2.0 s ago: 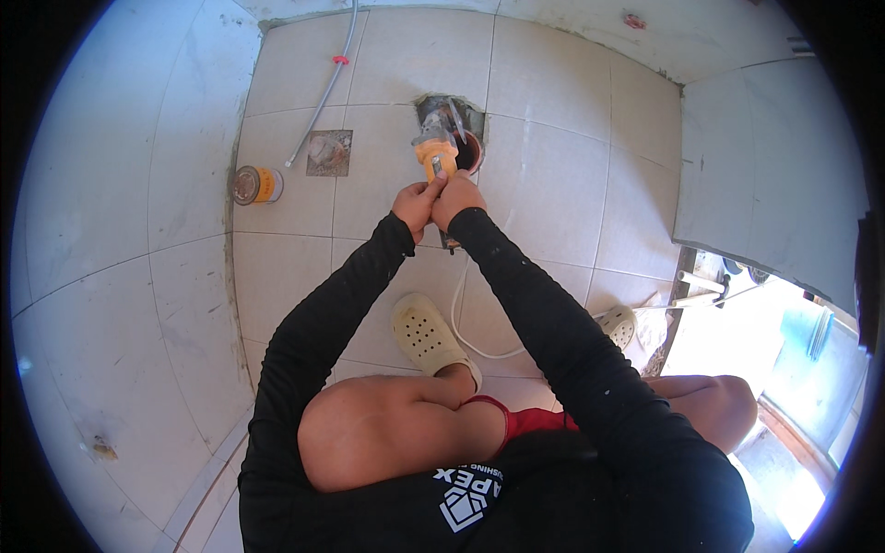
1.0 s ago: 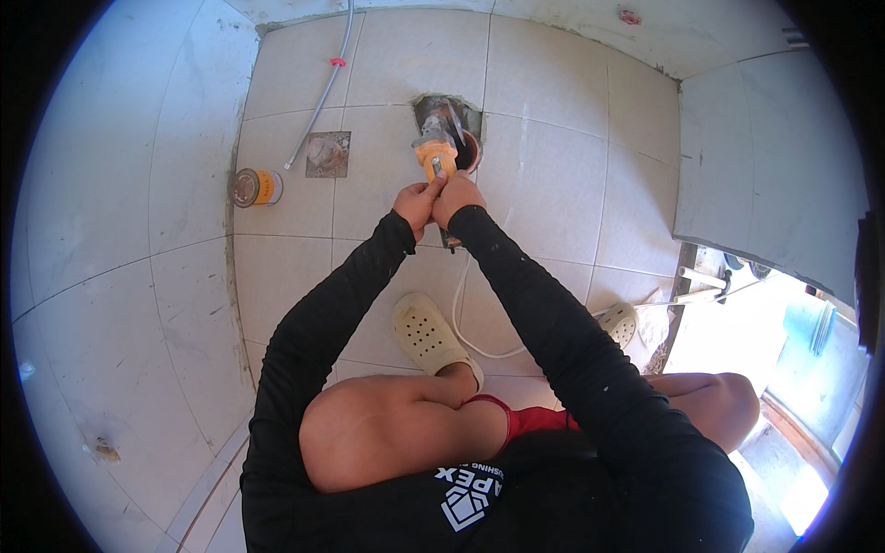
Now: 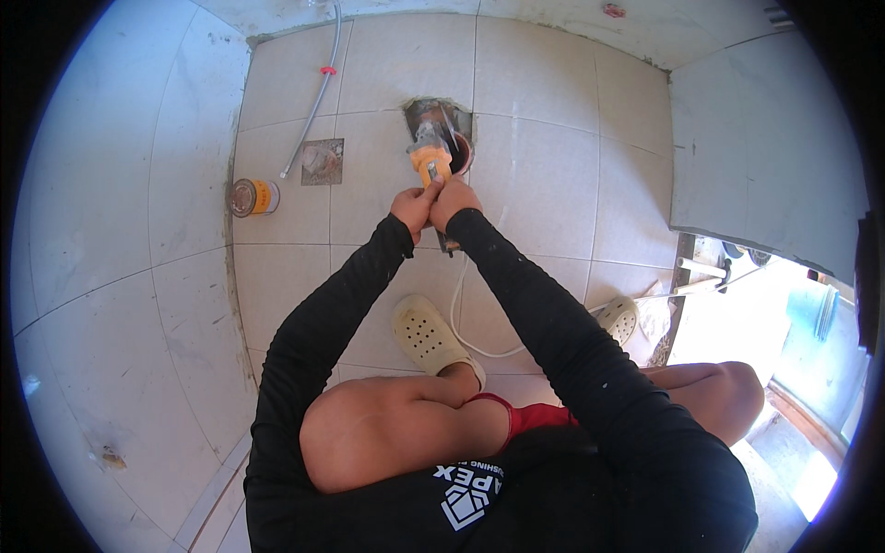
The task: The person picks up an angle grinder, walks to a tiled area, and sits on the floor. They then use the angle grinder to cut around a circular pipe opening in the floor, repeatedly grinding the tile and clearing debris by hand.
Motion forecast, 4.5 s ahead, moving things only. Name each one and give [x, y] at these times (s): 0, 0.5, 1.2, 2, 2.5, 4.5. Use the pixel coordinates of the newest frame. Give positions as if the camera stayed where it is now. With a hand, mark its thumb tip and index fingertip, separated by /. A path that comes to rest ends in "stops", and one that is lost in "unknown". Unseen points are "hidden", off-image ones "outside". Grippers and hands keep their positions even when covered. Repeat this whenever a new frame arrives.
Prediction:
orange angle grinder: [433, 170] [435, 170] [469, 143] [586, 129] [614, 134] [614, 140]
left hand: [438, 177]/[441, 197] [441, 178]/[442, 198] [465, 185]/[450, 157] [488, 227]/[476, 185] [457, 235]/[452, 207] unknown
right hand: [432, 193]/[451, 187] [434, 195]/[452, 188] [453, 163]/[476, 158] [565, 138]/[592, 147] [592, 147]/[618, 151] unknown

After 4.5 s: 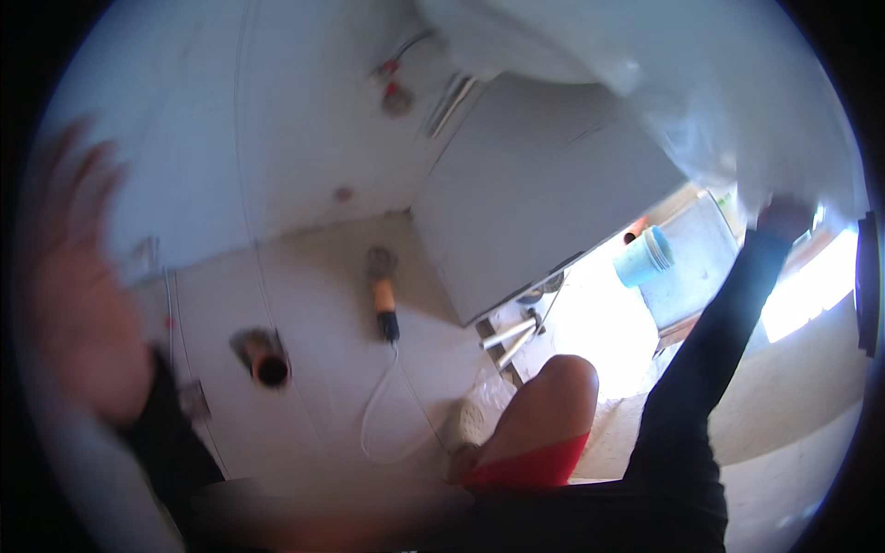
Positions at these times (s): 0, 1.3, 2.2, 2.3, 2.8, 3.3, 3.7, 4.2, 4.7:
white plastic wrap: [747, 124] [287, 387] [341, 417] [346, 419] [312, 386] [301, 393] [268, 368] [280, 373] [276, 373]
right hand: [776, 169]/[794, 166] [306, 367]/[303, 376] [339, 400]/[331, 403] [340, 404]/[340, 400] [315, 386]/[317, 372] [314, 413]/[298, 394] [279, 367]/[268, 361] [280, 368]/[279, 366] [281, 376]/[275, 368]

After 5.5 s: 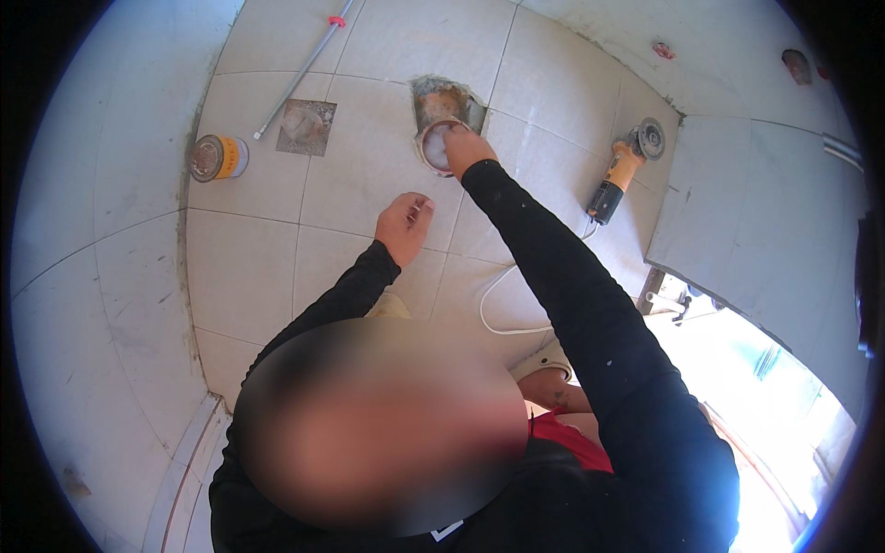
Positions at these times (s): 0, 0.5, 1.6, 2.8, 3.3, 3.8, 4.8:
left hand: [429, 204]/[426, 205] [427, 205]/[424, 204] [428, 209]/[424, 207] [423, 208]/[420, 204] [422, 208]/[419, 204] [454, 189]/[452, 153] [550, 217]/[556, 192]
right hand: [447, 149]/[449, 144] [445, 148]/[442, 136] [441, 144]/[441, 140] [439, 149]/[438, 143] [436, 147]/[436, 140] [486, 161]/[451, 155] [585, 165]/[602, 171]

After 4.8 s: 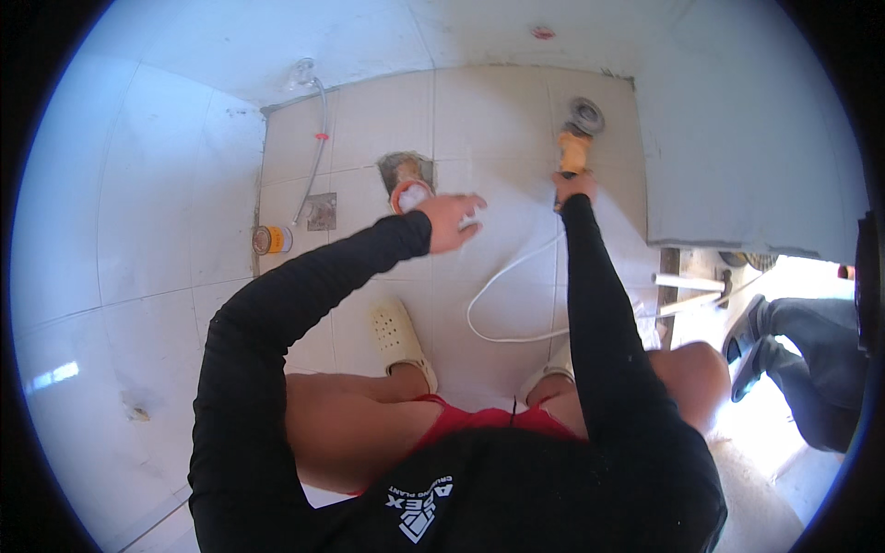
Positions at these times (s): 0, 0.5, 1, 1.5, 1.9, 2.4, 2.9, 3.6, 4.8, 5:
orange angle grinder: [574, 153] [528, 182] [521, 217] [521, 218] [520, 223] [525, 228] [521, 229] [513, 223] [429, 216] [441, 211]
left hand: [475, 225]/[479, 204] [489, 260]/[513, 248] [466, 273]/[467, 260] [441, 213]/[441, 203] [442, 207]/[439, 210] [441, 207]/[438, 208] [439, 205]/[438, 205] [450, 220]/[434, 211] [424, 294]/[416, 243] [433, 291]/[431, 239]
right hand: [552, 174]/[579, 173] [524, 195]/[516, 198] [496, 232]/[504, 230] [494, 233]/[504, 232] [492, 236]/[501, 236] [499, 240]/[507, 239] [494, 242]/[502, 242] [482, 243]/[496, 239] [416, 233]/[435, 227] [426, 228]/[440, 222]

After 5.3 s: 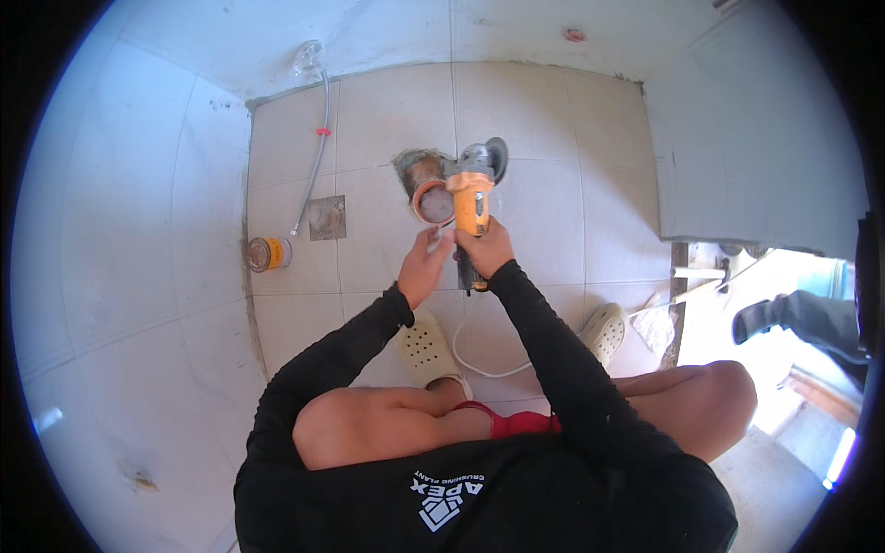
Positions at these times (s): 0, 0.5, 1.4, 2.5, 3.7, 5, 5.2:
orange angle grinder: [472, 212] [439, 215] [468, 216] [422, 216] [426, 218] [478, 215] [483, 216]
left hand: [454, 238]/[441, 224] [446, 231]/[447, 233] [477, 227]/[461, 220] [427, 226]/[440, 232] [433, 226]/[448, 233] [504, 241]/[468, 215] [505, 237]/[478, 218]
right hand: [455, 231]/[466, 226] [429, 233]/[444, 226] [459, 237]/[470, 227] [428, 240]/[444, 234] [432, 240]/[445, 236] [479, 235]/[472, 231] [486, 232]/[476, 233]

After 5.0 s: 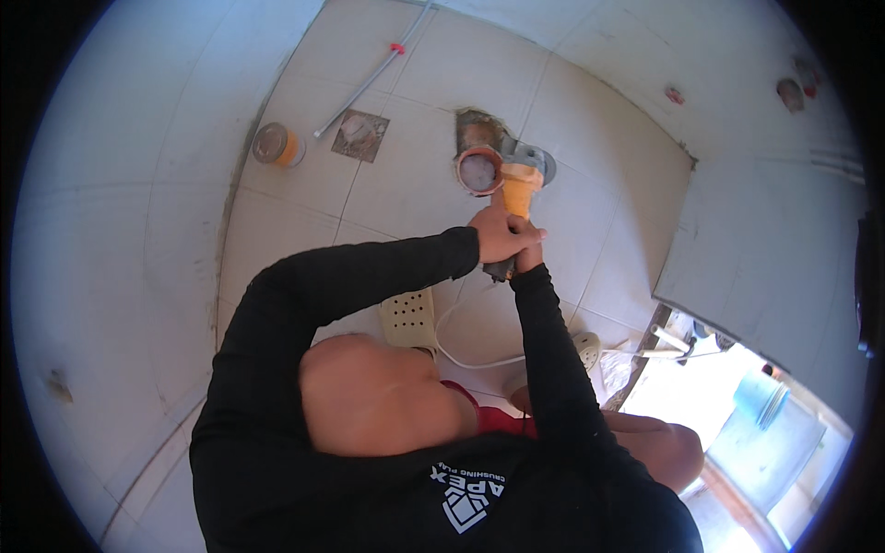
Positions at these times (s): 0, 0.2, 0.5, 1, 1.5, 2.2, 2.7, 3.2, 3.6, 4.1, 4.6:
orange angle grinder: [517, 202] [520, 204] [492, 185] [477, 162] [473, 163] [467, 163] [464, 164] [461, 164] stops
left hand: [540, 238]/[508, 197] [540, 235]/[514, 204] [509, 205]/[494, 195] [482, 179]/[472, 186] [480, 178]/[472, 186] [476, 180]/[468, 188] [471, 181]/[465, 189] stops
right hand: [508, 220]/[499, 214] [515, 220]/[501, 217] [479, 197]/[472, 192] [460, 178]/[465, 178] [456, 179]/[459, 180] [450, 180]/[451, 182] [448, 184]/[452, 186] [446, 185]/[449, 187] stops

